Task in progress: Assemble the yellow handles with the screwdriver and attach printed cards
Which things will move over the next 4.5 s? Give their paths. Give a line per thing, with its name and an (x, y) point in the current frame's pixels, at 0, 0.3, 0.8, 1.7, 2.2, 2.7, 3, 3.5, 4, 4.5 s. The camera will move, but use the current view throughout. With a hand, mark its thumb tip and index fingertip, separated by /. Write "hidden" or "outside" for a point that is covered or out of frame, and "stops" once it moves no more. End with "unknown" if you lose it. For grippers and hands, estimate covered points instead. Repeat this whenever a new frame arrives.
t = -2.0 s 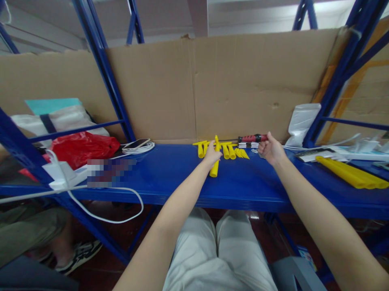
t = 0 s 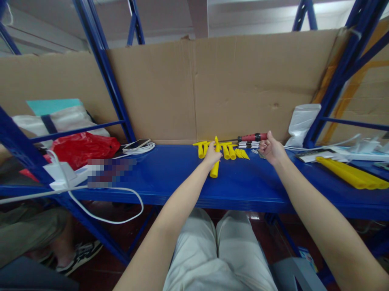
red and black screwdriver: (248, 138) (249, 139) (248, 139) (250, 139) (257, 142) (252, 149) (240, 153) (231, 161) (237, 161) (237, 161)
yellow scraper handle: (216, 158) (216, 159) (216, 159) (217, 159) (219, 160) (219, 159) (218, 159) (219, 159) (223, 164) (228, 165)
left hand: (222, 156)/(217, 140) (222, 156)/(217, 141) (223, 155)/(217, 140) (222, 156)/(219, 141) (226, 157)/(222, 141) (225, 157)/(222, 142) (226, 157)/(223, 142) (224, 156)/(223, 141) (229, 161)/(234, 147) (234, 162)/(234, 149)
right hand: (268, 126)/(266, 140) (268, 127)/(267, 141) (262, 129)/(265, 139) (264, 129)/(268, 140) (272, 136)/(275, 141) (261, 136)/(269, 143) (249, 144)/(254, 148) (235, 161)/(241, 162) (237, 152)/(240, 149) (241, 151)/(242, 149)

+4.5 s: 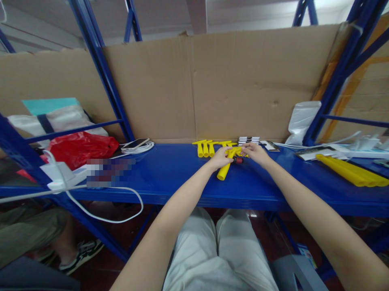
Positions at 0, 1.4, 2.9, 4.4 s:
yellow scraper handle: (227, 163) (230, 161) (231, 158) (239, 157)
black and white printed card: (270, 146) (270, 146) (270, 130) (233, 143)
left hand: (233, 161)/(234, 148) (232, 154)/(232, 150) (223, 149)/(227, 145) (233, 154)/(229, 153)
right hand: (240, 149)/(242, 147) (246, 146)/(243, 143) (278, 134)/(279, 127) (242, 146)/(245, 143)

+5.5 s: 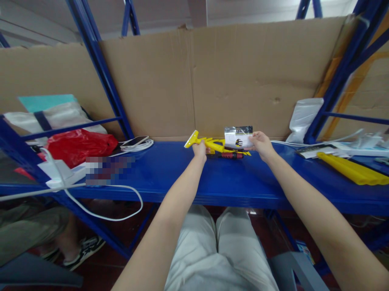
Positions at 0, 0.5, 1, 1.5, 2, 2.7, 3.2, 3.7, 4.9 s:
yellow scraper handle: (208, 143) (214, 142) (230, 149) (236, 160) (245, 159) (235, 156) (233, 154) (240, 151) hidden
black and white printed card: (238, 137) (234, 142) (227, 142) (229, 140) (233, 137) (220, 143) (219, 143) (228, 134) hidden
left hand: (203, 140)/(204, 139) (210, 137)/(211, 139) (223, 136)/(223, 137) (223, 142)/(224, 141) (221, 129)/(227, 134) (215, 144)/(212, 137) (216, 143)/(211, 136) (215, 139)/(210, 136) (218, 142)/(216, 139)
right hand: (245, 136)/(253, 136) (240, 139)/(246, 139) (236, 140)/(242, 139) (237, 138)/(243, 139) (243, 137)/(246, 137) (230, 148)/(233, 146) (230, 155)/(224, 152) (236, 149)/(228, 142) unknown

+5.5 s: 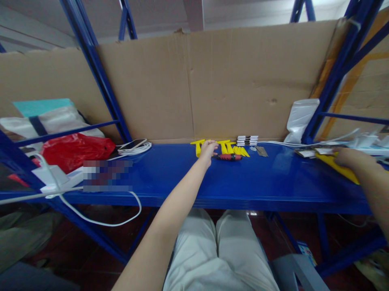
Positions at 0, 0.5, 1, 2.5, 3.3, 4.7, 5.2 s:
black and white printed card: hidden (322, 149) (332, 149) stops
yellow scraper handle: hidden hidden (210, 146) (224, 137) (236, 147) (225, 150) (220, 153)
left hand: (217, 144)/(215, 142) (216, 146)/(216, 144) (211, 152)/(211, 149) (216, 140)/(221, 137) (230, 144)/(236, 142) (225, 152)/(226, 149) (225, 151)/(224, 150)

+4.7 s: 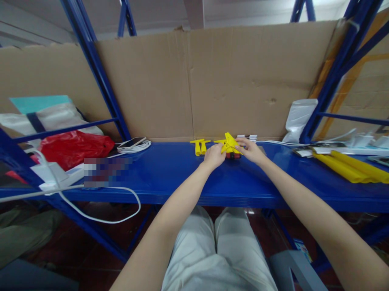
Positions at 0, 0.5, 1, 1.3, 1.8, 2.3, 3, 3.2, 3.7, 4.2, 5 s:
yellow scraper handle: (224, 149) (219, 152) (218, 152) (218, 152) (219, 152) (218, 152) (218, 152) (219, 151) (218, 152) (215, 154) (220, 159)
metal scraper blade: (260, 150) (260, 150) (260, 150) (261, 150) (259, 149) (251, 144) (228, 142) (226, 143) (228, 143) (228, 144) (242, 156)
left hand: (224, 151)/(225, 148) (224, 150)/(223, 148) (223, 149)/(220, 150) (223, 150)/(220, 150) (223, 151)/(221, 150) (224, 151)/(221, 150) (224, 151)/(221, 149) (223, 150)/(221, 148) (223, 150)/(223, 139) (222, 150)/(228, 143) (233, 157)/(240, 151)
right hand: (233, 145)/(232, 140) (235, 145)/(230, 144) (260, 150)/(267, 152) (258, 151)/(267, 150) (258, 151)/(262, 153) (254, 146)/(257, 149) (233, 146)/(239, 149) (232, 147)/(236, 149) (231, 147)/(238, 150) (231, 149)/(237, 151) (233, 144)/(239, 150)

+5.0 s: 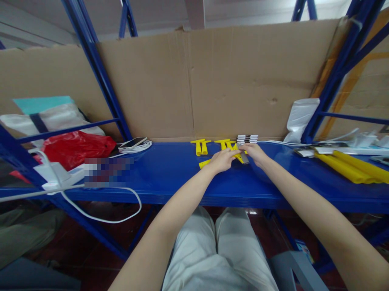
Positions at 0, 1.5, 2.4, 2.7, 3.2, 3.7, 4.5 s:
small yellow clamp plate: hidden (255, 147) (241, 151) (238, 153) stops
left hand: (234, 157)/(241, 151) (228, 155)/(232, 147) (231, 157)/(233, 147) (232, 157)/(234, 147) (231, 157)/(235, 151) stops
right hand: (234, 144)/(240, 150) (258, 140)/(257, 141) (235, 144)/(239, 147) (232, 147)/(240, 150) (236, 145)/(242, 148) (257, 150)/(253, 147) (252, 150)/(250, 147)

